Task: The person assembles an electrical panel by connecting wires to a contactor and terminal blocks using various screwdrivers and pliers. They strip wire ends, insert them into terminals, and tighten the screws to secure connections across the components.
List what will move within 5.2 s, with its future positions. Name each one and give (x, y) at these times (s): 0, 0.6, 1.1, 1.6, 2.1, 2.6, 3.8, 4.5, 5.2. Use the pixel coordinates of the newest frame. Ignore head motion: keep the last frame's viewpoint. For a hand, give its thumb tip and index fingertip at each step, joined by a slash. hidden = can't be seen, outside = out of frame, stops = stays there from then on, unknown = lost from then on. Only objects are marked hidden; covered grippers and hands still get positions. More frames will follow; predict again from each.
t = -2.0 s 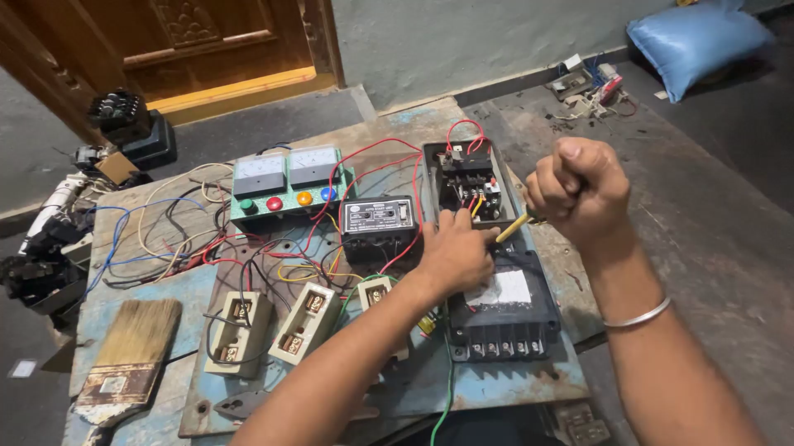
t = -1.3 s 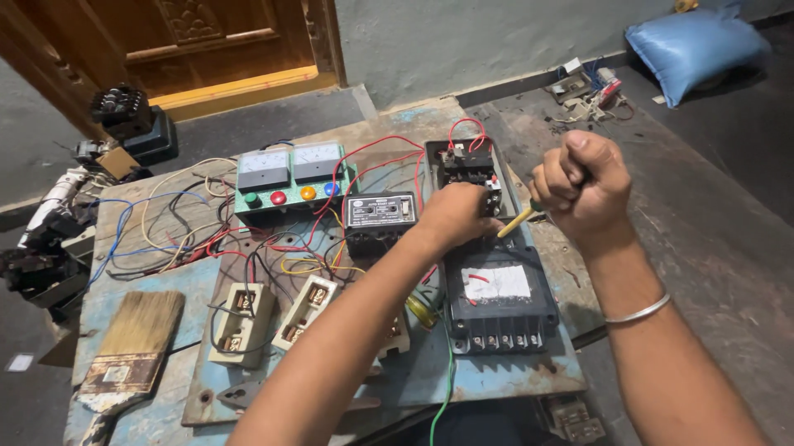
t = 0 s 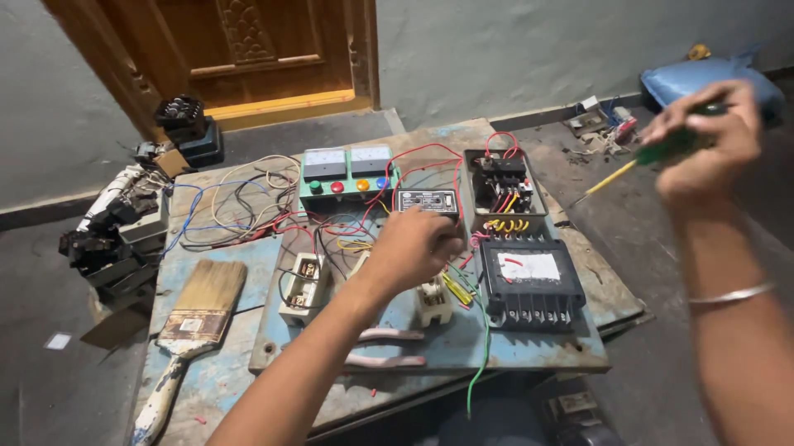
green-handled screwdriver with yellow shaft: (633, 162) (575, 241) (569, 253) stops
green wire: (486, 332) (486, 332) (486, 332) (486, 332) (442, 243) (404, 164) (244, 173) (179, 290) (179, 290)
left hand: (457, 247)/(450, 242) (409, 278)/(402, 272) (394, 287)/(390, 277) (456, 302)/(405, 282) (448, 304)/(409, 280) (364, 234)/(365, 247) (218, 191)/(222, 185) (311, 209)/(295, 201) (306, 208)/(300, 202)
right hand: (696, 118)/(701, 116) (584, 251)/(602, 255) (584, 251)/(588, 246) (481, 274)/(484, 255) (451, 250)/(447, 238) (462, 169)/(457, 163) (323, 191)/(319, 190) (341, 230)/(348, 224) (376, 207)/(357, 165)

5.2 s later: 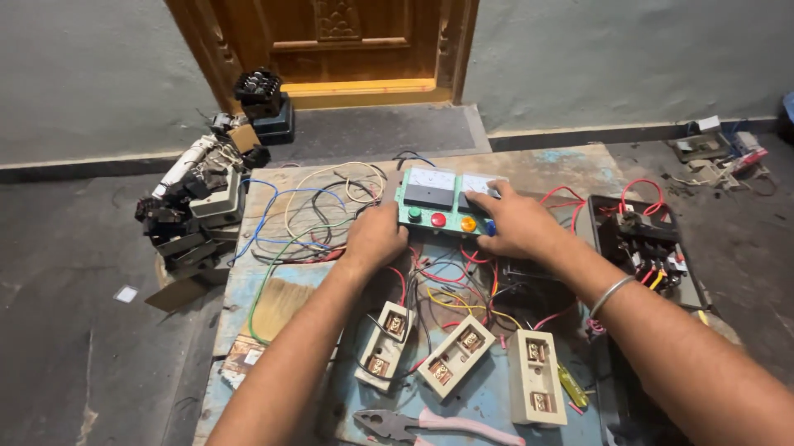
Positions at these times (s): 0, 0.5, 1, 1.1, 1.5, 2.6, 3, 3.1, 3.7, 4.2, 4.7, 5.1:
green wire: (257, 301) (257, 301) (257, 301) (257, 301) (257, 301) (257, 301) (257, 301) (257, 301) (257, 301) (257, 301) (263, 268) (264, 269)
pink-handled pliers: (428, 430) (428, 430) (428, 430) (428, 430) (428, 430) (428, 430) (428, 430) (428, 430) (333, 383) (211, 358) (251, 397) (251, 397)
left hand: (399, 227)/(392, 218) (402, 223)/(393, 201) (521, 238)/(505, 209) (533, 226)/(517, 209) (501, 210)/(493, 207) (625, 445)/(604, 409) outside/(509, 441) outside/(457, 420) (326, 384)/(333, 358) (256, 318)/(187, 327) (277, 273)/(236, 268) (278, 237)/(270, 243)
right hand: (481, 243)/(467, 190) (497, 229)/(496, 194) (544, 212)/(537, 201) (558, 209)/(547, 200) (685, 170)/(691, 160) (702, 245)/(702, 229) (656, 230)/(663, 193) (653, 233)/(647, 195) (658, 233)/(644, 207) (649, 235)/(634, 209) stops

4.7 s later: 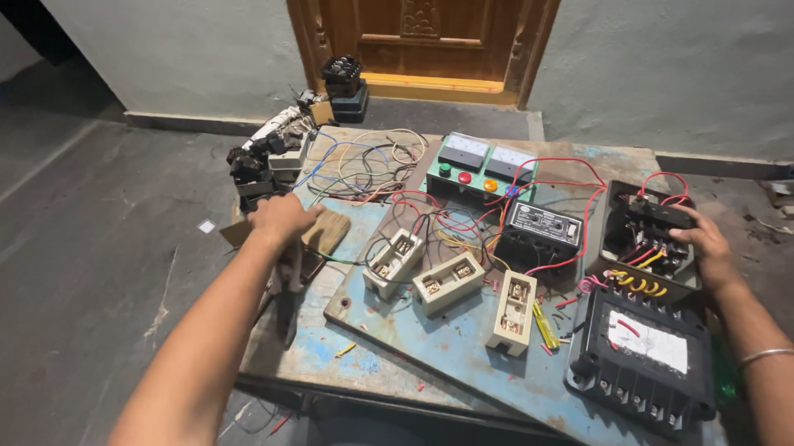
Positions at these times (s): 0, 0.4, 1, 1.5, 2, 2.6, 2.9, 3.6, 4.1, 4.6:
green wire: (313, 206) (314, 210) (380, 64) (374, 161) (367, 174) stops
panel board with electrical components: (521, 273) (521, 273) (521, 273) (521, 273) (521, 273) (521, 276) (523, 280) (514, 271) (513, 272) (507, 281)
looped red wire: (664, 177) (664, 177) (664, 177) (664, 177) (664, 177) (664, 177) (671, 178) (663, 182) (670, 194) (690, 202)
left hand: (323, 210)/(292, 203) (329, 185)/(322, 189) (367, 69)/(355, 71) (376, 174)/(369, 169) (438, 366)/(426, 367) (455, 387)/(449, 387) (494, 388)/(513, 377) (493, 380)/(501, 364) (489, 381)/(490, 361) (481, 386)/(474, 360)
right hand: (680, 233)/(670, 207) (676, 237)/(668, 210) (677, 238)/(669, 212) (680, 246)/(673, 218) (696, 206)/(684, 196) (678, 197)/(666, 192) (684, 199)/(667, 195) (671, 181)/(649, 198) (662, 217)/(649, 226) (654, 228)/(644, 231)

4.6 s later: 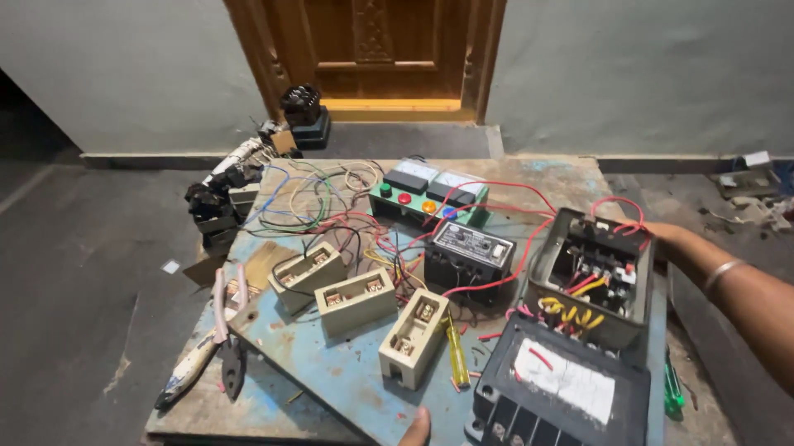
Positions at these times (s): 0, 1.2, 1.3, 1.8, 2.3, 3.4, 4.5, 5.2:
green-handled screwdriver with yellow shaft: (670, 369) (670, 369) (670, 369) (670, 369) (670, 369) (734, 302) (559, 264) (506, 280)
panel board with electrical components: (447, 297) (463, 266) (457, 248) (450, 229) (439, 230) (429, 245) stops
green meter box with coloured lamps: (431, 195) (568, 225) (556, 213) (547, 199) (518, 195) stops
looped red wire: (618, 203) (603, 386) (573, 373) (521, 369) (503, 345) stops
left hand: (428, 411)/(425, 383) (405, 200)/(392, 208) (402, 193)/(384, 206) (399, 178)/(379, 181) (442, 196)/(428, 191) (450, 336)/(445, 276) (454, 329)/(453, 277) (455, 316)/(455, 267)
right hand: (596, 231)/(588, 234) (583, 376)/(566, 373) (564, 379)/(551, 377) (517, 399)/(516, 395) (505, 377)/(500, 391) (761, 300)/(768, 297) (601, 191)/(572, 238) (498, 232)/(527, 259)

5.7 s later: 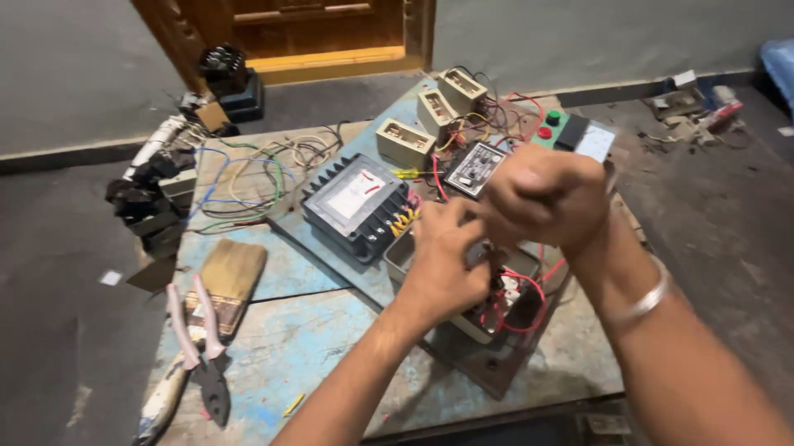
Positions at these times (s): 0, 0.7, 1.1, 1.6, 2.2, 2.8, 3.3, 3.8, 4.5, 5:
green-handled screwdriver with yellow shaft: (515, 221) (532, 195) (513, 206) (526, 207) (528, 217) (513, 226) (521, 219) (523, 218) (517, 219) (528, 218)
left hand: (497, 258)/(502, 230) (522, 235)/(516, 219) (532, 220)/(499, 219) (527, 228)/(518, 217) (516, 249)/(515, 233) (502, 257)/(503, 241) (510, 248)/(510, 234) stops
right hand: (525, 152)/(542, 198) (580, 97)/(545, 150) (511, 162)/(518, 140) (526, 156)/(545, 127) (577, 159)/(534, 132) (555, 167)/(513, 143) (573, 153)/(527, 153) (581, 133)/(541, 161) (546, 135)/(536, 153) (575, 138)/(568, 178)

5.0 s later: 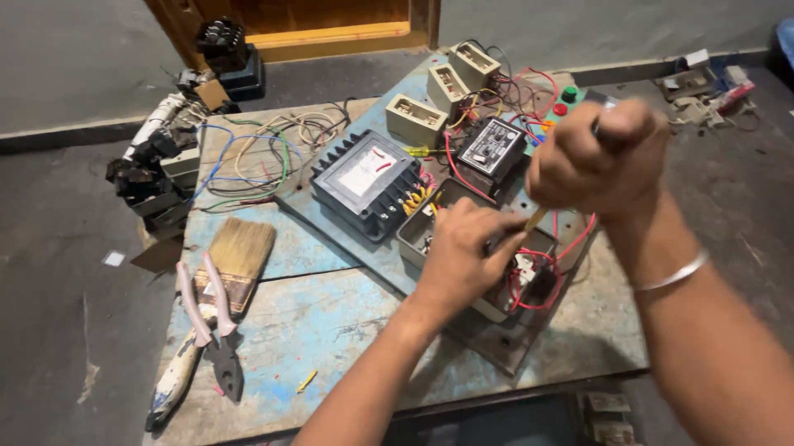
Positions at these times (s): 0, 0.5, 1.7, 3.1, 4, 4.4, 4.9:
green-handled screwdriver with yellow shaft: (546, 207) (535, 210) (519, 218) (486, 193) (333, 274) (321, 269) (327, 285)
looped red wire: (548, 285) (548, 285) (548, 285) (513, 295) (541, 305) (529, 299) (575, 290)
left hand: (522, 240)/(520, 223) (520, 241)/(526, 221) (521, 228)/(524, 212) (507, 195)/(486, 201) (339, 285)/(323, 273) (353, 289)/(308, 256) (472, 293)/(463, 261)
right hand: (604, 122)/(592, 165) (561, 120)/(557, 164) (538, 175)/(540, 120) (518, 282)/(528, 284) (560, 280)/(562, 273) (529, 260)/(522, 268) (605, 236)/(596, 241)

